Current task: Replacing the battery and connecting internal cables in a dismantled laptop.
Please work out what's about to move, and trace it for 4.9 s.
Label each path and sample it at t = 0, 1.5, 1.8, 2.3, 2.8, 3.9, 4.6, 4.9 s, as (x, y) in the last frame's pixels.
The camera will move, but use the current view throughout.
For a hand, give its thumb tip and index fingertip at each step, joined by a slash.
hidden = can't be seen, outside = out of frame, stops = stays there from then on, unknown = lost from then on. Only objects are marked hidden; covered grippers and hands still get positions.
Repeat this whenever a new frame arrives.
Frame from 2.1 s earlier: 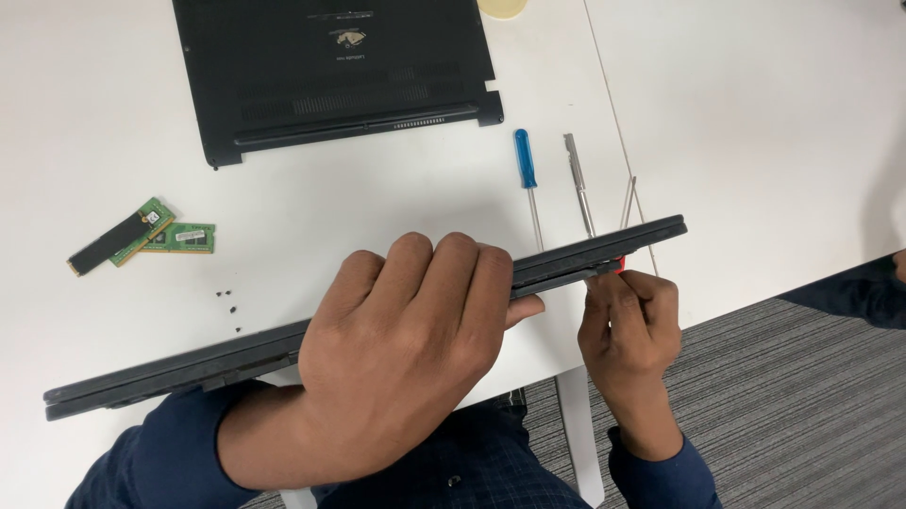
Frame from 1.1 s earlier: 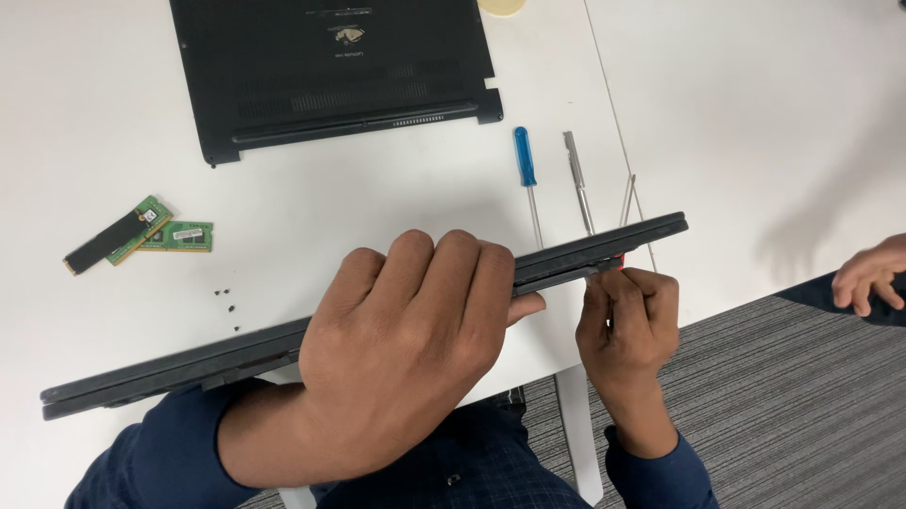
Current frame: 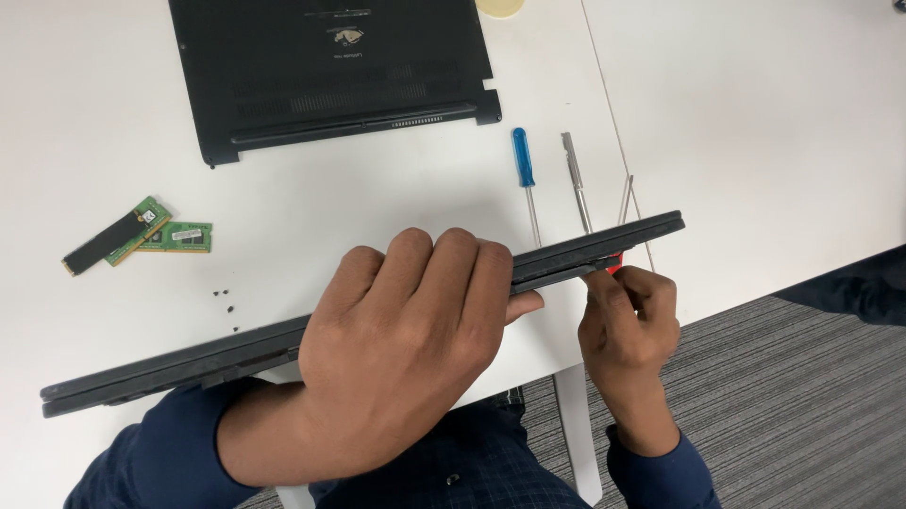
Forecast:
right hand: (602, 276)/(593, 269) (589, 302)/(579, 306) (568, 298)/(566, 295) (557, 295)/(556, 291) (560, 298)/(555, 294) (551, 298)/(554, 293) (536, 304)/(546, 295) (537, 302)/(545, 302)

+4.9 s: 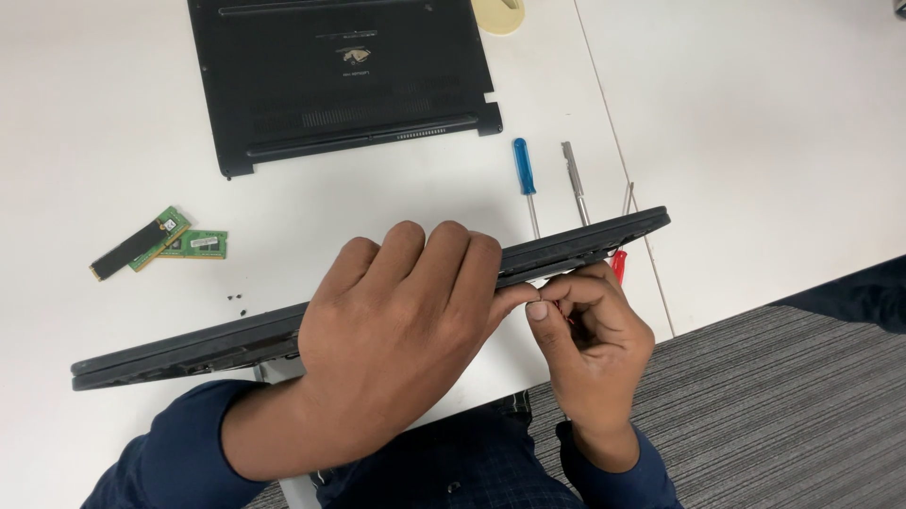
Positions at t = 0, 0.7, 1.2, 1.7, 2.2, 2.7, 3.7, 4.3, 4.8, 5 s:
right hand: (533, 300)/(541, 300) (590, 277)/(604, 273) (579, 275)/(593, 266) (582, 275)/(594, 267) (581, 276)/(594, 264) (584, 276)/(593, 266) (589, 274)/(594, 269) stops

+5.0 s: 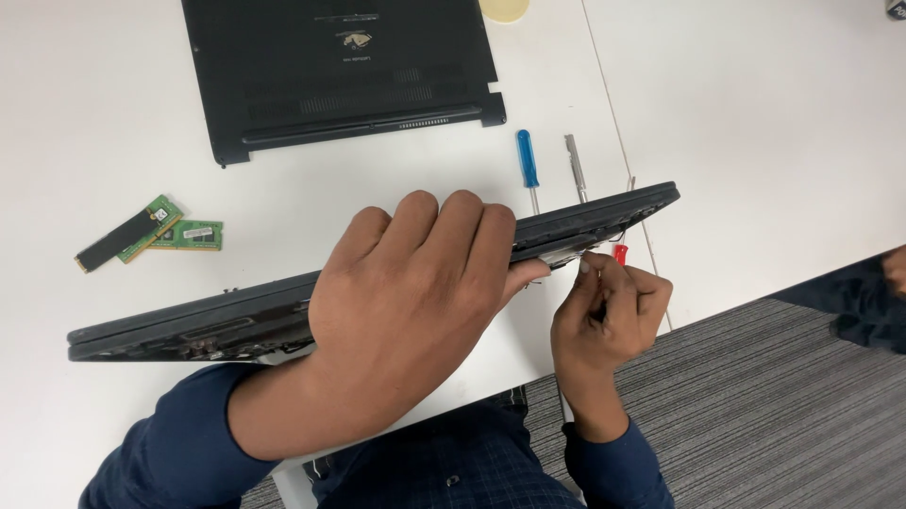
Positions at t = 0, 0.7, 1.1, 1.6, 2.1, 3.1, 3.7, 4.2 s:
open-backed black laptop: (374, 284) (374, 284) (375, 287) (376, 288) (374, 287) (371, 238) (377, 262) (372, 266)
left hand: (540, 268)/(458, 254) (543, 265)/(461, 248) (539, 266)/(456, 262) (540, 266)/(460, 258) (540, 264)/(459, 257) (464, 161)/(404, 130) (455, 181)/(400, 163) (457, 198)/(411, 173)
right hand: (591, 260)/(593, 262) (593, 258)/(594, 256) (594, 261)/(593, 260) (588, 261)/(590, 262) (578, 260)/(590, 258) (559, 243)/(555, 242) (551, 269)/(548, 264) (542, 299)/(541, 294)

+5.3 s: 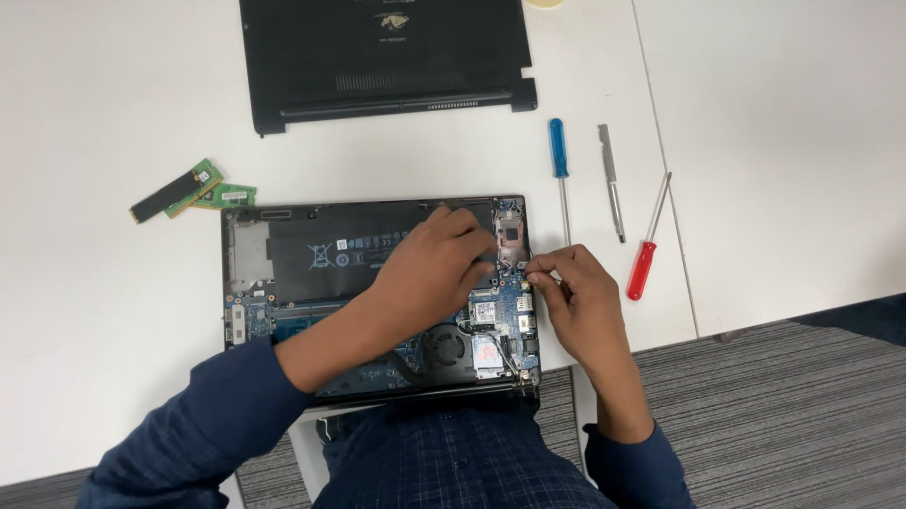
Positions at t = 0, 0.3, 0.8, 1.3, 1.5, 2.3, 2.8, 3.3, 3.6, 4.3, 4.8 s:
black coin-cell battery with wires: hidden hidden hidden hidden hidden hidden hidden hidden hidden (576, 253) (556, 241)
left hand: (488, 270)/(487, 255) (500, 264)/(494, 266) (499, 272)/(495, 277) (500, 275)/(496, 279) (501, 274)/(497, 278) (504, 275)/(499, 263) (502, 274)/(496, 275) (506, 275)/(503, 272) (516, 280)/(511, 272) (516, 258)/(511, 264) (534, 266)/(536, 272)
right hand: (532, 275)/(529, 268) (530, 269)/(522, 264) (527, 277)/(519, 266) (531, 272)/(517, 263) (534, 276)/(516, 267) (541, 272)/(520, 263) (540, 275)/(517, 266) (529, 282)/(523, 268) (535, 263)/(532, 257) (559, 257)/(562, 224) (545, 254)/(534, 245)

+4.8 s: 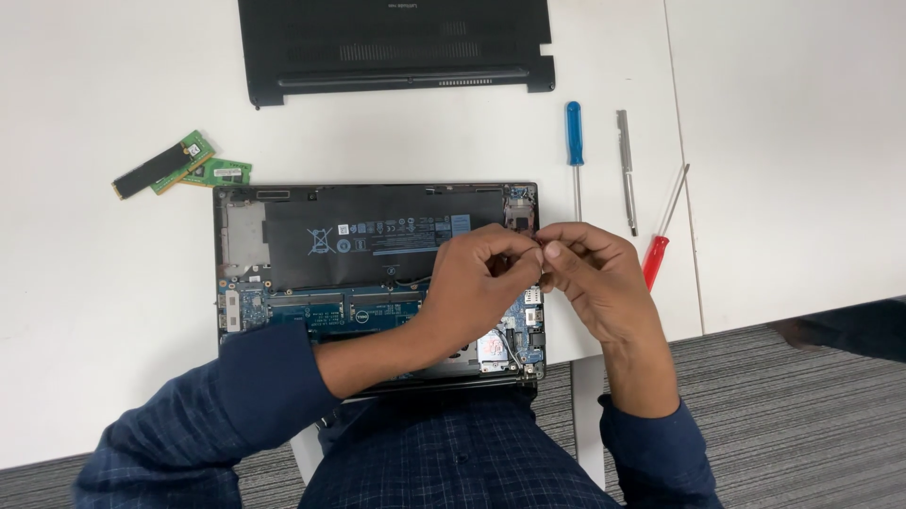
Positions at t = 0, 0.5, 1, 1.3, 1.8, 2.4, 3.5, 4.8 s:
black coin-cell battery with wires: (562, 234) (541, 221) (562, 216) (558, 215) (562, 225) (570, 223) (569, 215) (581, 210)
right hand: (551, 247)/(540, 237) (557, 246)/(552, 252) stops

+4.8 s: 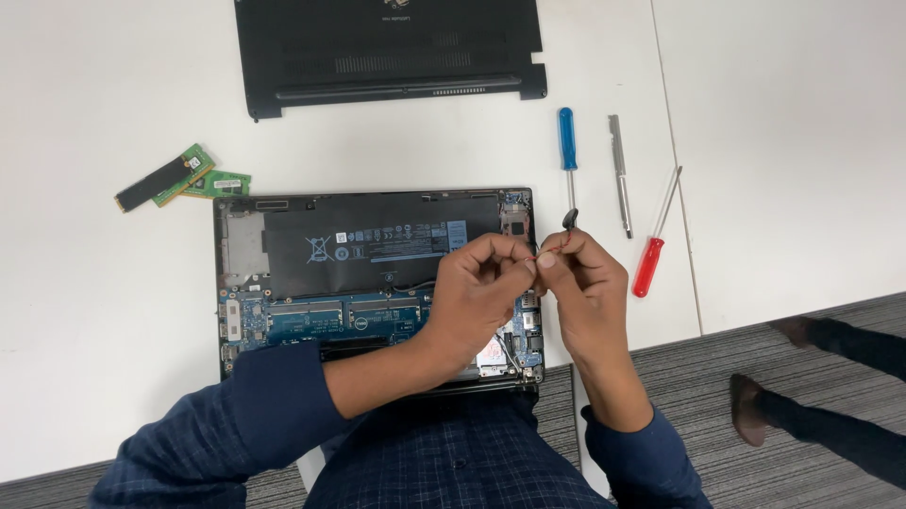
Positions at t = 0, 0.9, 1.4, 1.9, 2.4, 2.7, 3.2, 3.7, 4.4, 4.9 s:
black coin-cell battery with wires: (571, 218) (557, 216) (521, 239) (517, 245) (519, 241) (515, 246) (514, 244) stops
left hand: (532, 264)/(537, 267) (534, 275)/(536, 276) (532, 275)/(534, 279) (523, 273)/(518, 279) (516, 276)/(521, 256) (492, 279)/(493, 271) (497, 268)/(498, 263) (501, 270)/(504, 263) (516, 274)/(503, 270) (520, 265)/(501, 276)
right hand: (544, 254)/(541, 259) (542, 255)/(541, 263) (537, 261)/(536, 263) (529, 268)/(531, 267) (538, 258)/(537, 256) (525, 268)/(525, 265) (525, 266)/(526, 264) (525, 267)/(529, 268) (522, 270)/(528, 272) (525, 268)/(522, 264)

